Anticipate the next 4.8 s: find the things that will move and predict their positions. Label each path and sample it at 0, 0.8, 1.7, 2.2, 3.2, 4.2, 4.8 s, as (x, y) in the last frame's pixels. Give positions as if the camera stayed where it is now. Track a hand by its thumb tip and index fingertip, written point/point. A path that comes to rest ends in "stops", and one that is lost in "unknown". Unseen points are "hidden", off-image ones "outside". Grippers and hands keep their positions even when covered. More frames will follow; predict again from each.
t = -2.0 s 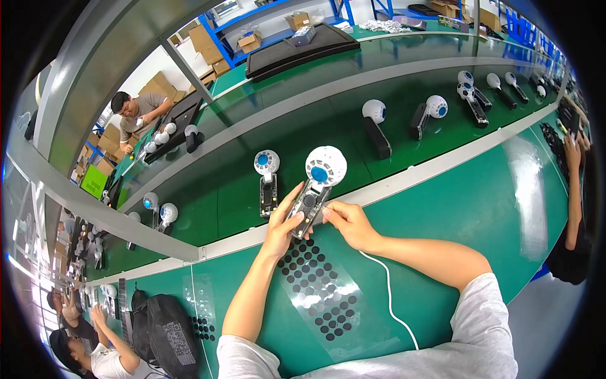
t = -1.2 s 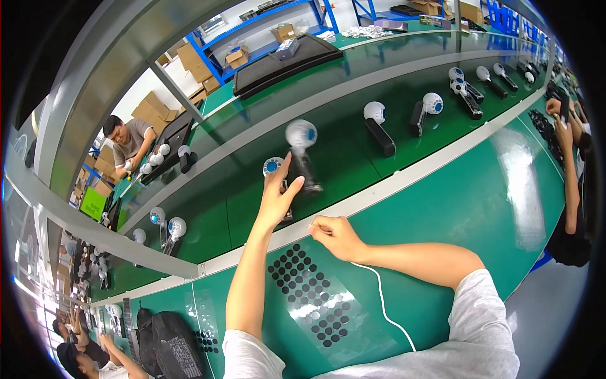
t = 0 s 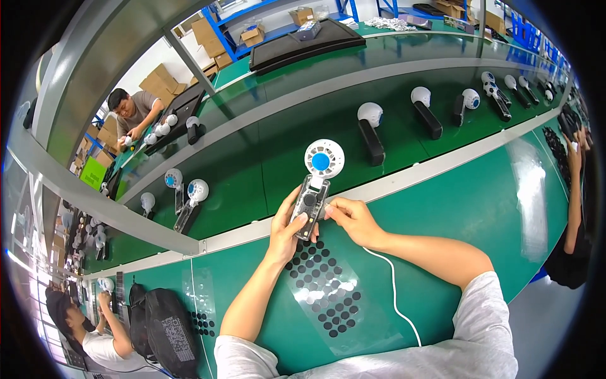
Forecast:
white and black handheld fan: (316, 187) (285, 206) (282, 151) stops
white and black handheld fan: (191, 204) (191, 204) (205, 200) (215, 195) (244, 219) (218, 181) (218, 181)
white and black handheld fan: (176, 189) (176, 189) (176, 189) (176, 189) (176, 189) (210, 170) (210, 221)
white charging cable: (394, 292) (370, 299) (349, 303) (342, 305) (325, 306) hidden (296, 303)
left hand: (306, 216)/(303, 187) (295, 244)/(286, 198) (202, 220)/(189, 215) (224, 209)/(223, 199) (261, 248)/(250, 207) (219, 180)/(210, 179) (226, 234)/(230, 216)
right hand: (330, 209)/(330, 220) (306, 223)/(307, 232) (284, 232)/(291, 240) (280, 233)/(286, 242) (269, 236)/(272, 243) unknown

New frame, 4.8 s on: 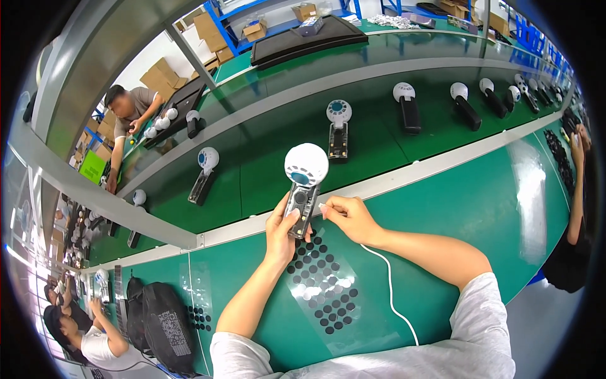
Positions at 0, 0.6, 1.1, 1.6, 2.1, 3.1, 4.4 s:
white and black handheld fan: (303, 189) (300, 199) (307, 169) (328, 129) stops
white and black handheld fan: (204, 173) (204, 173) (204, 173) (204, 173) (216, 173) (215, 218) (277, 151)
white and black handheld fan: hidden (136, 221) (136, 221) (136, 221) (136, 221) (136, 221) (177, 204)
white charging cable: (390, 288) (383, 285) (359, 289) (351, 294) (347, 293) (349, 287) (346, 291)
left hand: (297, 213)/(297, 192) (308, 230)/(296, 189) (302, 202)/(297, 164) (263, 170)/(251, 154) (237, 178)/(232, 175) (275, 230)/(269, 200) (182, 207)/(165, 209)
right hand: (325, 210)/(329, 219) (320, 215)/(322, 224) (315, 190)/(314, 201) (296, 213)/(298, 221) (290, 216)/(295, 223) (292, 221)/(294, 229) (290, 219)/(295, 228)

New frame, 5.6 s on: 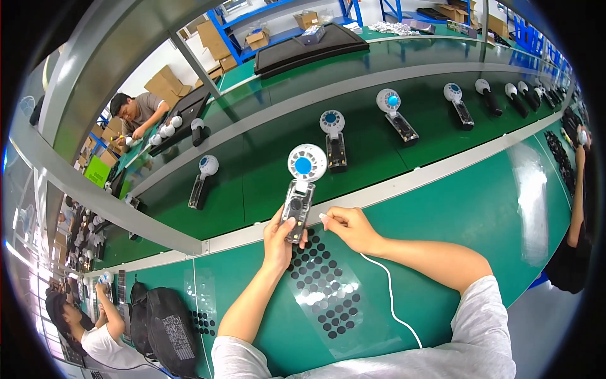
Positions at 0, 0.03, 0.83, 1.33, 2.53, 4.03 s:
white and black handheld fan: (301, 190) (303, 192) (311, 191) (362, 131) stops
white and black handheld fan: (203, 180) (203, 180) (203, 180) (218, 168) (271, 203) (229, 174)
white charging cable: (390, 296) (390, 295) (383, 294) (373, 295) (363, 294) (352, 294)
left hand: (292, 219)/(296, 205) (293, 221)/(298, 206) (300, 223)/(288, 189) (217, 182)/(205, 179) (283, 234)/(282, 206) (268, 232)/(262, 235)
right hand: (326, 221)/(331, 230) (325, 221)/(330, 231) (322, 221)/(325, 231) (310, 225)/(316, 234) (302, 224)/(305, 232) (291, 229)/(298, 234)

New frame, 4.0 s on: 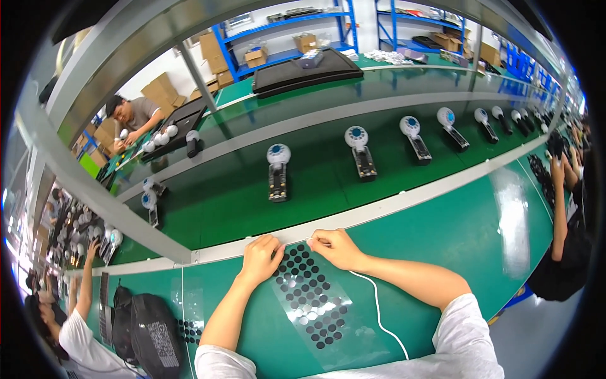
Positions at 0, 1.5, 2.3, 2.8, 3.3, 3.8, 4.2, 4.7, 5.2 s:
white and black handheld fan: (151, 207) (175, 197) (292, 207) (302, 212) (303, 213) (312, 189) (310, 163) stops
white and black handheld fan: (154, 187) (154, 187) (154, 187) (154, 187) (154, 187) (154, 187) (154, 187) (154, 187) (212, 161)
white charging cable: (378, 311) (371, 298) (374, 299) (370, 295) (366, 293) (357, 285) (350, 287) (339, 291) (339, 291)
left hand: (283, 245)/(277, 249) (187, 207)/(178, 215) (297, 234)/(289, 209) (299, 239)/(293, 212) (302, 246)/(292, 213) (304, 217)/(298, 189) (300, 174)/(292, 165) (242, 245)/(240, 247) (253, 242)/(250, 242)
right hand: (314, 243)/(319, 249) (320, 236)/(322, 245) (319, 235)/(323, 243) (316, 235)/(319, 243) (313, 234)/(314, 242) (314, 224)/(314, 231) (306, 225)/(306, 227) (297, 232)/(290, 219) (244, 157)/(248, 140)

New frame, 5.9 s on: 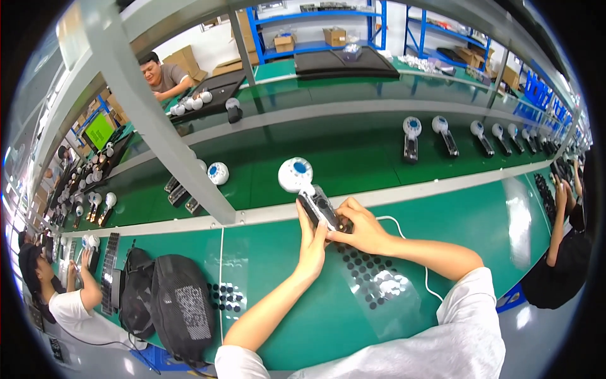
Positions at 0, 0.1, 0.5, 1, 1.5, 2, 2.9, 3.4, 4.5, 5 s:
white and black handheld fan: (312, 193) (331, 201) (353, 188) (382, 173) (385, 174) (384, 173) (409, 140) stops
white and black handheld fan: (209, 185) (209, 185) (209, 185) (209, 185) (209, 185) (209, 185) (282, 167) (364, 158) (354, 140) (367, 142)
white and black handheld fan: (187, 182) (187, 182) (187, 182) (187, 182) (187, 182) (187, 182) (187, 182) (187, 182) (187, 182) (254, 162)
white charging cable: (426, 270) (426, 270) (419, 273) (419, 259) (417, 259) (413, 258) (403, 257) (398, 256) (383, 252) (380, 249)
left hand: (316, 219)/(300, 200) (321, 223)/(310, 201) (339, 215)/(325, 189) (359, 202)/(353, 174) (364, 212)/(357, 177) (355, 210)/(352, 173) (256, 189)/(244, 178) (328, 185)/(327, 173) (331, 165)/(321, 145) (263, 174)/(253, 164)
right hand: (331, 232)/(337, 220) (347, 243)/(351, 228) (367, 215)/(367, 209) (370, 199)/(368, 204) (370, 203)/(368, 208) (367, 200)/(365, 208) unknown

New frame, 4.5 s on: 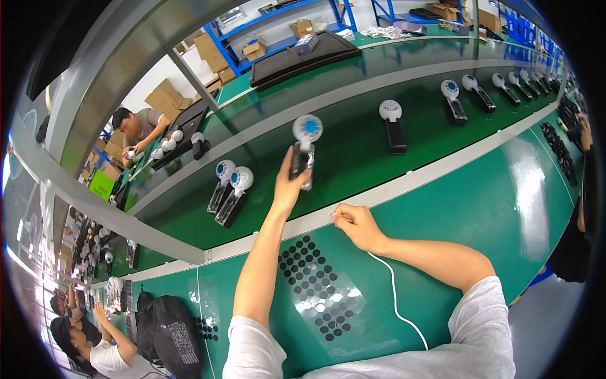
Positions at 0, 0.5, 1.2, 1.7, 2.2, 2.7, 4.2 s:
white and black handheld fan: (304, 150) (327, 145) stops
white and black handheld fan: (235, 194) (246, 185) (310, 188) (321, 194) (314, 194) (314, 193) (310, 156)
white and black handheld fan: (222, 184) (222, 184) (222, 184) (222, 184) (222, 184) (222, 184) (287, 148)
white charging cable: (394, 294) (391, 288) (391, 288) (390, 286) (385, 287) (377, 285) (356, 281)
left hand: (310, 179)/(294, 155) (242, 206)/(227, 198) (297, 211)/(298, 195) (316, 231)/(307, 195) (317, 238)/(306, 196) (308, 225)/(300, 194) (287, 163)/(279, 164)
right hand: (336, 218)/(338, 226) (328, 220)/(331, 226) (330, 216)/(332, 222) (330, 216)/(329, 223) (327, 217)/(326, 224) (320, 213)/(321, 222) (308, 207)/(312, 214)

